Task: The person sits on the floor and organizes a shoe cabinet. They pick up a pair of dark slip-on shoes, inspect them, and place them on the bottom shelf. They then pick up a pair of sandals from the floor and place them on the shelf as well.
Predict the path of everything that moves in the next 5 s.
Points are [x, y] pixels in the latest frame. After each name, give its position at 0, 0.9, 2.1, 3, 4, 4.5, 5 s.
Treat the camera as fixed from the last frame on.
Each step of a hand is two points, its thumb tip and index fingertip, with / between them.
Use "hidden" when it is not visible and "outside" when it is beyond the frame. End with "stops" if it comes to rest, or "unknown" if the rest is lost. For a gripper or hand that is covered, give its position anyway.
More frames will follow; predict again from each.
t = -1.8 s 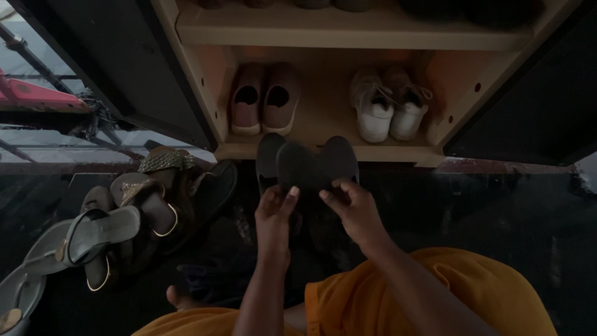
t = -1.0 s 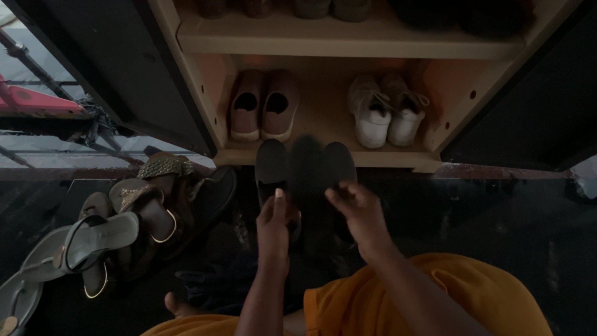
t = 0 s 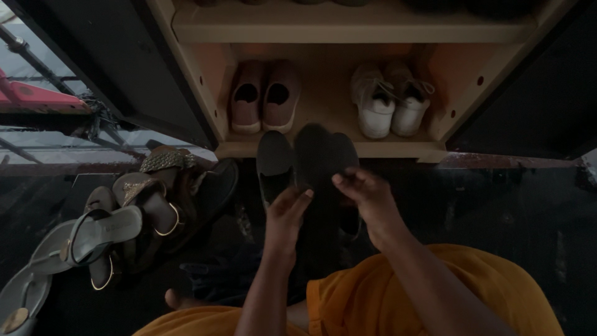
dark shoe insole: [319, 191] [292, 189] [299, 189] [302, 188] [302, 188] [324, 177] [346, 167]
left hand: [310, 192]/[307, 188] [291, 188]/[285, 184] [267, 187]/[282, 191] [273, 185]/[281, 191] [276, 187]/[283, 189] [308, 197]/[310, 194] [313, 195]/[320, 197]
right hand: [333, 176]/[341, 172] [325, 217]/[322, 201] [323, 220]/[328, 204] [326, 219]/[331, 203] [329, 218]/[329, 203] [331, 187]/[342, 179] [358, 168]/[360, 162]

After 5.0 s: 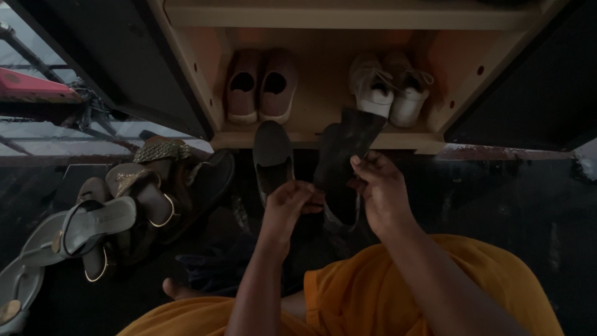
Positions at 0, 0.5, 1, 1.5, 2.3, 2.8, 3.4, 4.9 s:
dark shoe insole: [343, 157] [340, 154] [334, 158] [332, 160] [325, 168] [317, 169] [303, 181] [319, 174]
left hand: [309, 185]/[316, 187] [309, 177]/[310, 179] [320, 183]/[317, 189] [321, 185]/[316, 184] [295, 173]/[306, 194] [308, 179]/[305, 189] [301, 178]/[295, 188] [317, 203]/[304, 174]
right hand: [355, 158]/[357, 152] [348, 160]/[353, 157] [343, 163]/[347, 163] [340, 165]/[345, 167] [334, 174]/[337, 173] [325, 186]/[329, 179] [325, 199]/[323, 189] [344, 157]/[347, 187]

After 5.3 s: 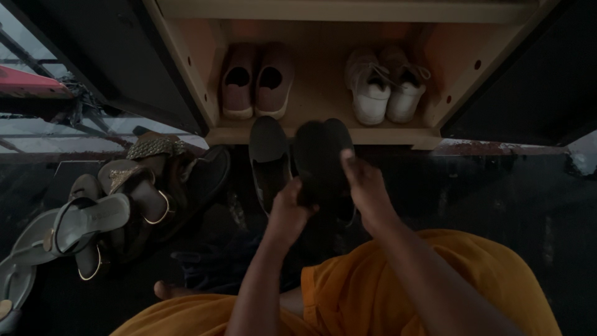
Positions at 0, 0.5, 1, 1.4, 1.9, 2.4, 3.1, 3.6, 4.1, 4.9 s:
dark shoe insole: [319, 175] [312, 176] [311, 172] [304, 177] [314, 181] [322, 183] [327, 185] [327, 188] [330, 189] [307, 183]
left hand: [316, 203]/[307, 173] [289, 169]/[300, 183] [310, 176]/[306, 180] [311, 181]/[297, 190] [316, 188]/[307, 188] [322, 192]/[313, 186] [322, 199]/[313, 198] [328, 204]/[314, 195] [325, 206]/[312, 196] [258, 169]/[274, 178]
right hand: [343, 150]/[339, 176] [322, 170]/[346, 184] [320, 170]/[343, 185] [317, 178]/[331, 164] [346, 152]/[339, 167] [351, 156]/[348, 150] [355, 159]/[352, 150] [346, 155]/[352, 147] [354, 153]/[356, 147] [318, 181]/[323, 182]

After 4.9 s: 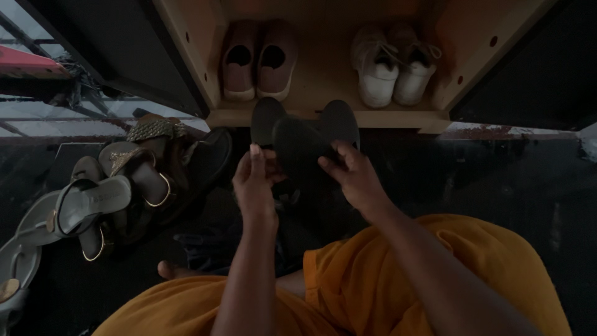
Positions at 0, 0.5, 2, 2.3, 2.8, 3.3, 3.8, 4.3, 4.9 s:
dark shoe insole: [308, 161] [306, 159] [293, 167] [303, 133] [294, 132] [298, 130] [292, 146] [296, 152] [288, 160]
left hand: [257, 146]/[274, 156] [293, 155]/[289, 163] [294, 170]/[296, 173] [300, 163]/[271, 145] [285, 152]/[269, 140] [284, 168]/[276, 154] [270, 149]/[266, 147] [273, 151]/[275, 154] [248, 139]/[251, 140]
right hand: [318, 159]/[324, 161] [318, 161]/[326, 150] [317, 191]/[301, 166] [335, 216]/[332, 180] [352, 183]/[337, 174] [310, 160]/[314, 173] [302, 160]/[321, 178] [306, 169]/[313, 177] [304, 178]/[313, 191]

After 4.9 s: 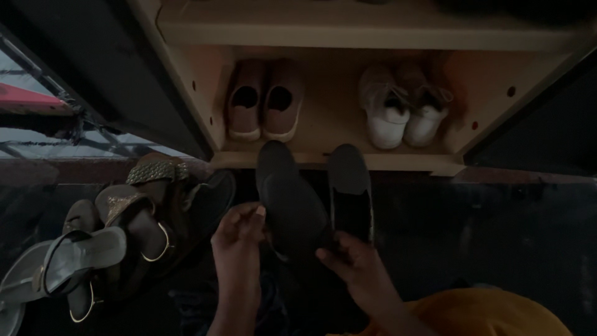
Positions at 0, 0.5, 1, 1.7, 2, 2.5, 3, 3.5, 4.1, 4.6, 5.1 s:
dark shoe insole: [301, 229] [305, 231] [321, 242] [316, 246] [324, 244] [327, 244] [313, 245] [307, 248] [313, 238] [323, 228] [330, 225]
left hand: [257, 209]/[261, 207] [268, 213]/[272, 214] [291, 219]/[292, 221] [306, 223]/[301, 223] [320, 229]/[319, 225] [322, 232]/[323, 226] [294, 215]/[296, 214] [274, 204]/[281, 213] [283, 208]/[288, 223] [280, 205]/[283, 210] [274, 215]/[276, 245]
right hand: [320, 249]/[329, 261] [327, 238]/[333, 233] [335, 231]/[352, 245] [324, 237]/[324, 226] [337, 229]/[332, 215] [339, 231]/[335, 222] [332, 232]/[334, 226] [320, 238]/[327, 239] [329, 229]/[332, 229] [347, 218]/[350, 216] [349, 213]/[349, 218]

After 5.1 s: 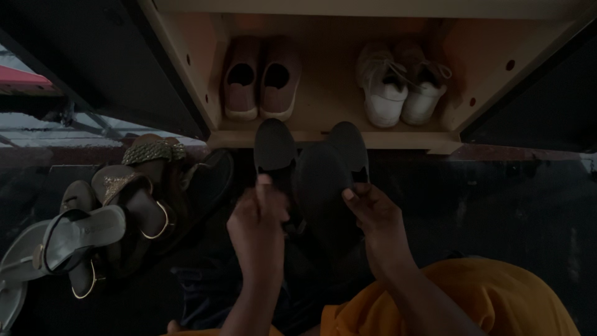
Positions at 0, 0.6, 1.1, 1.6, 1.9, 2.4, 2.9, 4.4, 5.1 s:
dark shoe insole: [326, 201] [318, 206] [314, 210] [321, 218] [308, 219] [304, 215] [324, 215] [316, 208] [326, 216]
left hand: [270, 190]/[272, 220] [287, 178]/[284, 180] [295, 191]/[290, 188] [309, 198]/[304, 197] [277, 187]/[272, 180] [267, 184]/[261, 179] [314, 209]/[311, 206] [302, 196]/[298, 193] [324, 201]/[321, 196]
right hand: [345, 187]/[345, 194] [338, 195]/[341, 193] [336, 193]/[333, 198] [339, 192]/[336, 192] [333, 197]/[327, 204] [329, 197]/[326, 206] [340, 194]/[333, 194] [341, 197]/[340, 176] [337, 204]/[331, 194]

